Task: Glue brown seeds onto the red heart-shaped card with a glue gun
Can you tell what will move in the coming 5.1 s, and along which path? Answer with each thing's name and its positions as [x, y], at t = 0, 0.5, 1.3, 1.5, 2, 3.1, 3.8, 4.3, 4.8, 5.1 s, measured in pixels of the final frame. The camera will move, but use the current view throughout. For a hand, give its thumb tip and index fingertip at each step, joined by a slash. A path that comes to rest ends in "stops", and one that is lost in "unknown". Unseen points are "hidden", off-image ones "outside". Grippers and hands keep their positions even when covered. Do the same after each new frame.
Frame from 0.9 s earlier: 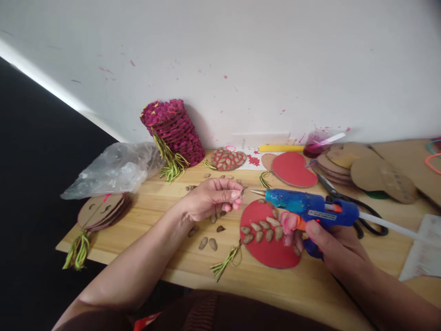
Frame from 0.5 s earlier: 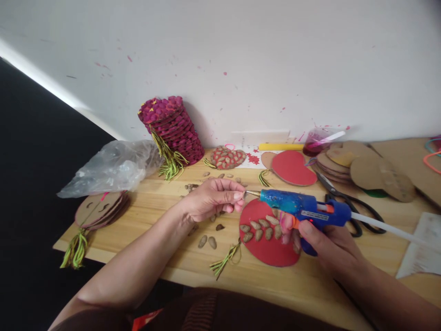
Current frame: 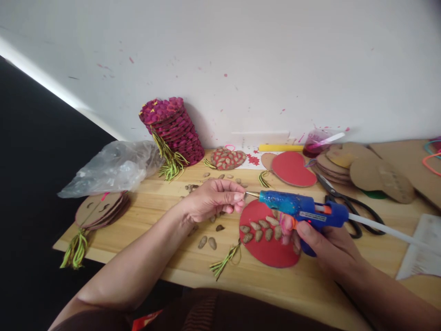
blue hot glue gun: [302, 208] [302, 208] [305, 207] [302, 207] [302, 207] [299, 212] [301, 212] [301, 212] [302, 196] [303, 187]
left hand: [244, 197]/[242, 195] [244, 197]/[243, 195] [243, 197]/[243, 194] [243, 196]/[242, 194] [243, 196]/[242, 194] [242, 191]/[241, 190] [243, 193]/[242, 191] [242, 192]/[241, 190] [241, 191]/[240, 189] [249, 205]/[246, 199]

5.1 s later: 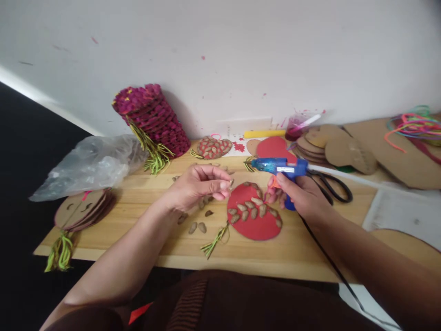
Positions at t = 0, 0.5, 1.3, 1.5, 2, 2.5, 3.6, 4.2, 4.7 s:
blue hot glue gun: [282, 167] [278, 175] [273, 182] stops
small brown seed: [231, 184] [273, 234] hidden hidden hidden hidden hidden hidden hidden
left hand: [232, 187]/[230, 183] [270, 236]/[273, 238] [277, 235]/[282, 240] [276, 234]/[280, 237] [272, 231]/[275, 234] [276, 230]/[273, 237] [275, 233]/[274, 236] [276, 233]/[275, 234] [267, 256]/[289, 250]
right hand: [275, 177]/[271, 190] [277, 183]/[270, 194] [273, 191]/[267, 201] [273, 190]/[268, 202] [269, 190]/[266, 201] [269, 191]/[265, 200] [268, 192]/[264, 200] [268, 191]/[265, 200] [269, 191]/[268, 203]

